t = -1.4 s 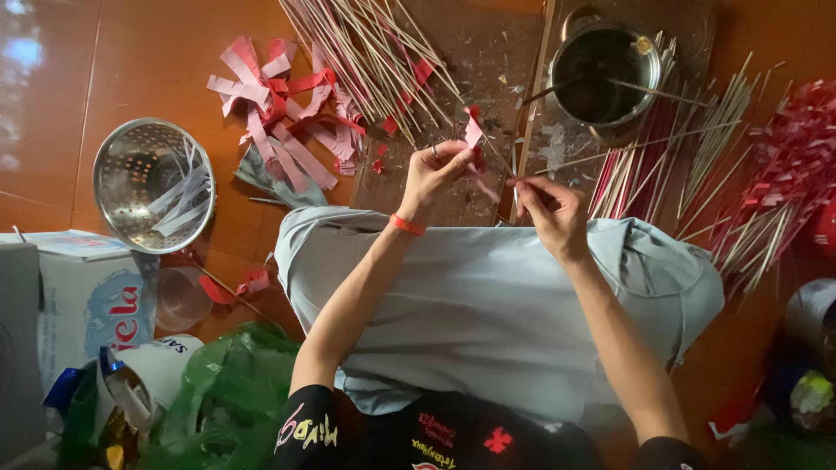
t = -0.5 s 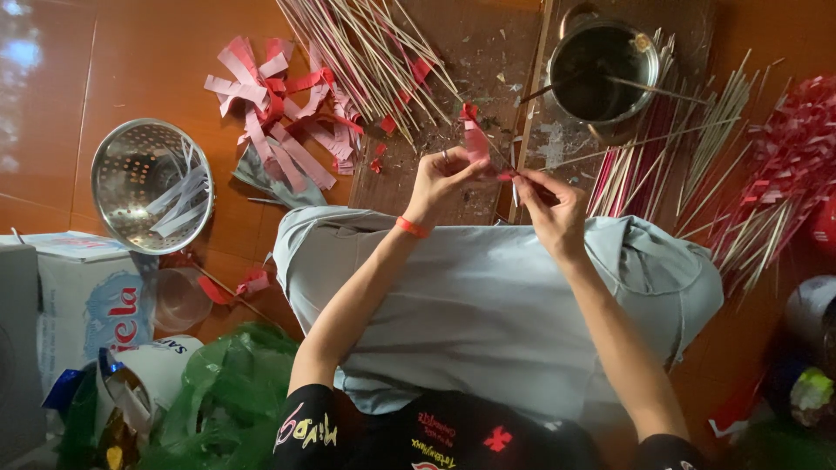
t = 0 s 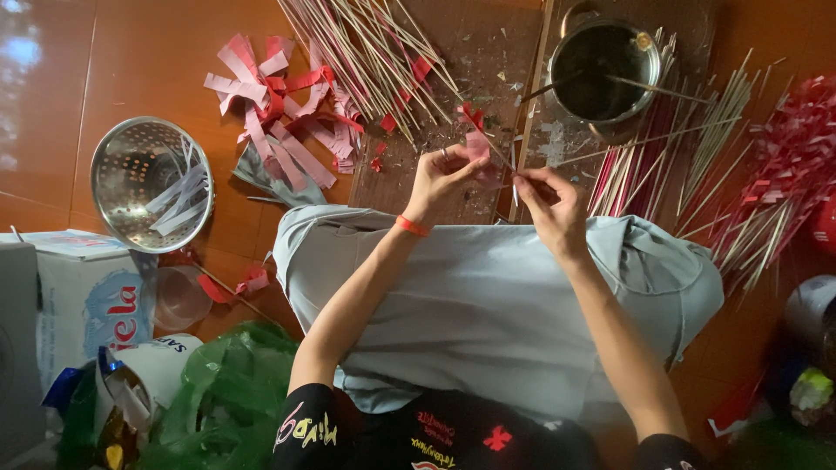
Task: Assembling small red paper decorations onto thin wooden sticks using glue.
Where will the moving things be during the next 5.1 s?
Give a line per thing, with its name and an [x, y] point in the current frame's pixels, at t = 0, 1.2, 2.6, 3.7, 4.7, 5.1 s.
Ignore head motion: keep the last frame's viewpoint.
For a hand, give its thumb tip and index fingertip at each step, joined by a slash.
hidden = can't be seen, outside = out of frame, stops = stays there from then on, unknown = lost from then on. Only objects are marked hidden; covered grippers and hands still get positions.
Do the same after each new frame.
left hand: [480, 161]/[484, 158] [481, 159]/[484, 161] [466, 149]/[466, 146] [480, 157]/[484, 151] [478, 165]/[482, 157] [489, 169]/[491, 165]
right hand: [521, 183]/[518, 179] [519, 181]/[514, 175] [517, 184]/[509, 203] [514, 184]/[511, 182] stops

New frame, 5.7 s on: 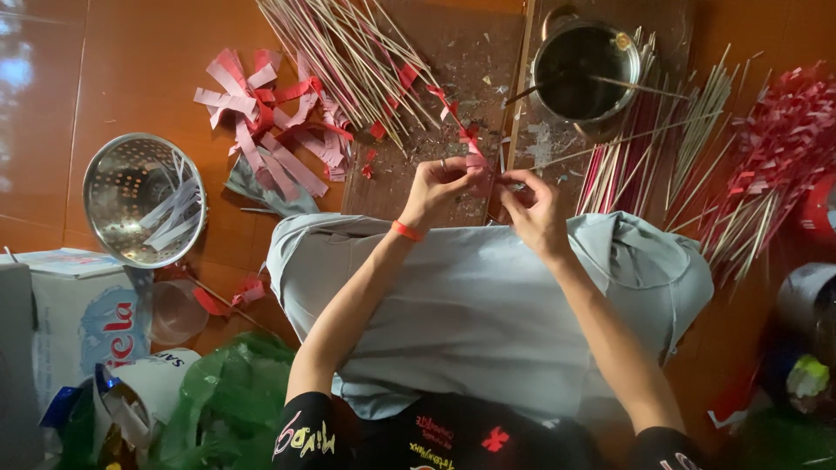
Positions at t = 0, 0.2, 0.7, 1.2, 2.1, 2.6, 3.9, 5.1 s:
thin wooden stick: [494, 176] [492, 176] [484, 180] [483, 175] [485, 168] [486, 171] [480, 162] [462, 146]
red fringed paper strip: [466, 134] [466, 129] [436, 132] [438, 121] [442, 112] [435, 119] [417, 119] [409, 118]
left hand: [476, 173]/[481, 166] [474, 172]/[482, 166] [464, 160]/[463, 167] [460, 155]/[466, 155] [466, 163]/[472, 158] [465, 163]/[471, 159] [452, 146]/[459, 147] [446, 141]/[452, 140]
right hand: [500, 191]/[499, 182] [495, 192]/[495, 181] [489, 196]/[490, 193] [496, 196]/[488, 216] [499, 195]/[489, 204] [504, 190]/[497, 192] [571, 79]/[574, 99] [480, 173]/[469, 146]

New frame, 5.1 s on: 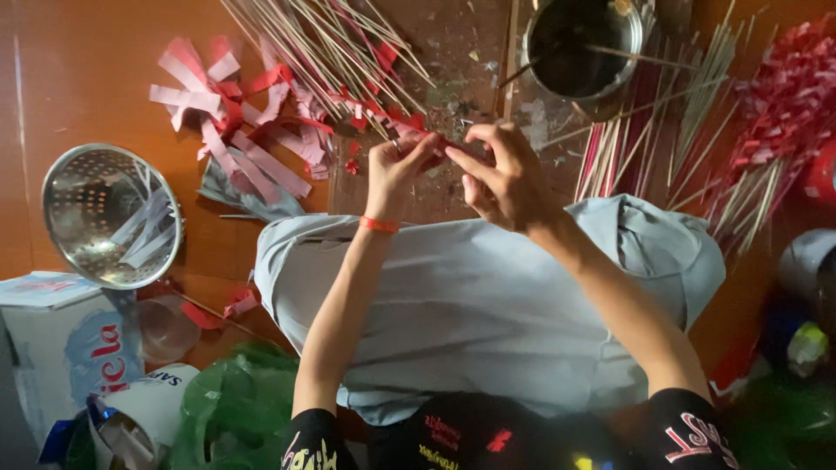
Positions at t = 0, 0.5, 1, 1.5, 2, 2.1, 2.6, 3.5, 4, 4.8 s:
thin wooden stick: [445, 145] [449, 146] [452, 141] [475, 110] [818, 95] [815, 173] hidden hidden hidden hidden
red fringed paper strip: [387, 117] [387, 121] [385, 105] [410, 64] [825, 67] outside hidden hidden hidden hidden
thin wooden stick with pink end: hidden hidden hidden hidden hidden hidden hidden [789, 189] outside [667, 141]
left hand: [428, 140]/[436, 137] [424, 139]/[433, 136] [413, 133]/[424, 127] [408, 132]/[443, 120] [455, 139]/[474, 144] [479, 149]/[493, 155] [477, 184]/[473, 178] [472, 188]/[473, 177] [464, 188]/[459, 182] [470, 185]/[474, 171]
right hand: [468, 176]/[453, 147] [479, 160]/[472, 130] [477, 160]/[474, 137] [500, 134]/[509, 105] [803, 128]/[822, 112] [794, 180]/[818, 181] [658, 207]/[681, 184] [815, 232]/[802, 218] [814, 217]/outside [664, 148]/[644, 173]

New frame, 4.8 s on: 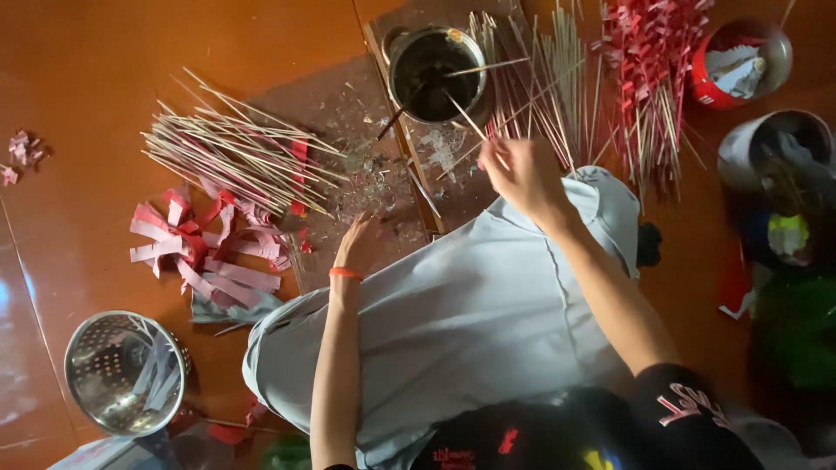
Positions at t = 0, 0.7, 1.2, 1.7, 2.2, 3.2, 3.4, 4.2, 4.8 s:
thin wooden stick with pink end: [485, 137] [485, 142] [362, 196] [362, 203] [411, 212] [423, 218] [423, 216] [377, 187] [431, 147]
red fringed paper strip: hidden hidden hidden hidden hidden [241, 290] [233, 286] [338, 219] [355, 181]
left hand: [386, 230]/[385, 217] [381, 222]/[387, 212] [364, 225]/[378, 223] [377, 232]/[392, 244] [318, 250]/[310, 253] [276, 297]/[274, 294] [259, 290]/[256, 284] [267, 245]/[279, 202] [316, 225]/[353, 196]
right hand: [482, 145]/[486, 168] [504, 211]/[497, 219] [417, 279]/[410, 278] [409, 231]/[410, 217] [401, 209]/[395, 225] [411, 214]/[407, 222] [410, 214]/[404, 221] [352, 237]/[355, 176] [394, 192]/[392, 145]

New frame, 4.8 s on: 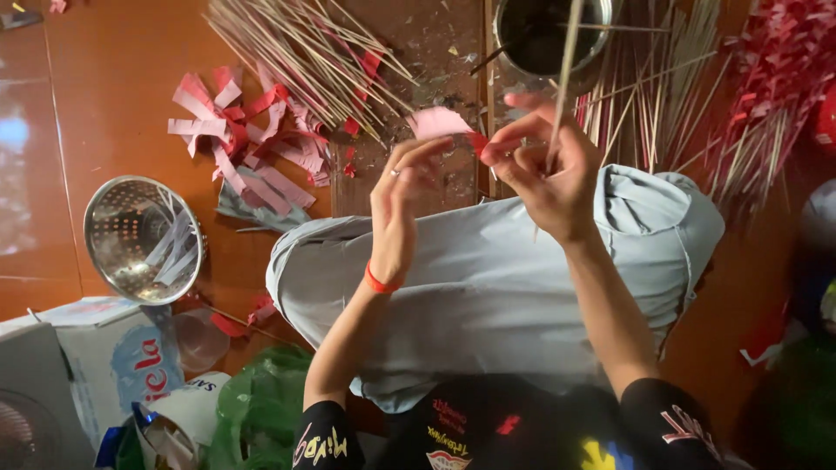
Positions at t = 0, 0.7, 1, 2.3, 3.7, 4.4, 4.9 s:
thin wooden stick with pink end: [558, 117] [526, 130] [500, 185] [476, 198] [491, 208] [491, 199] [488, 194]
red fringed paper strip: [451, 127] [507, 143] [463, 128] [410, 170] [401, 190] [394, 150] [395, 156]
left hand: [396, 162]/[439, 142] [470, 176]/[471, 166] [415, 165]/[419, 155] [393, 197]/[384, 184] [386, 193]/[385, 184] [380, 185]/[380, 184] [387, 181]/[388, 180]
right hand: [492, 154]/[513, 99] [477, 188]/[503, 119] [509, 197]/[483, 170] [494, 203]/[481, 186] [491, 208]/[495, 194] [494, 199]/[494, 185] [490, 190]/[495, 180]

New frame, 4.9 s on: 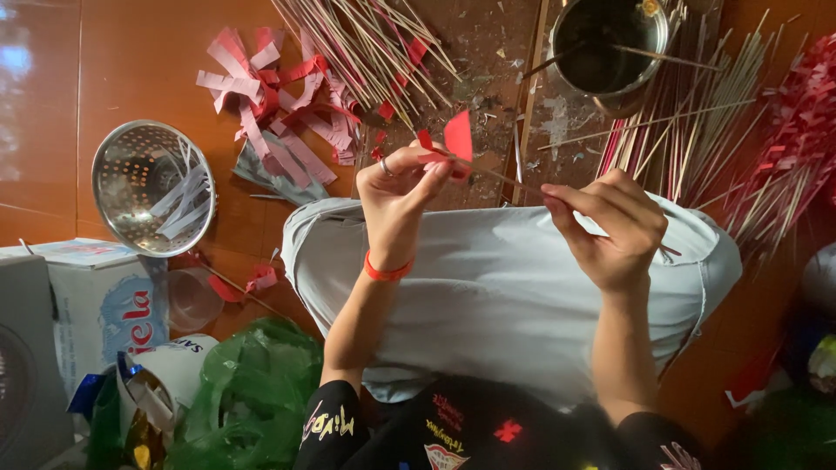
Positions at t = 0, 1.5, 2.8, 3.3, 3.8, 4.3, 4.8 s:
thin wooden stick with pink end: [546, 196] [537, 188] [524, 188] [520, 177] [515, 183] [514, 177] [520, 174]
red fringed paper strip: [456, 141] [468, 154] [453, 146] [460, 145] [457, 147] [457, 142] [451, 151]
left hand: [445, 165]/[447, 164] [449, 155]/[451, 144] [463, 157]/[463, 155] [474, 168]/[476, 164] [481, 169]/[482, 163] [479, 167]/[479, 162] [490, 173]/[492, 151]
right hand: [547, 192]/[555, 183] [524, 187]/[544, 186] [527, 198]/[525, 190] [535, 192]/[531, 181] [526, 197]/[532, 189] [534, 192]/[536, 162] [541, 184]/[534, 165]

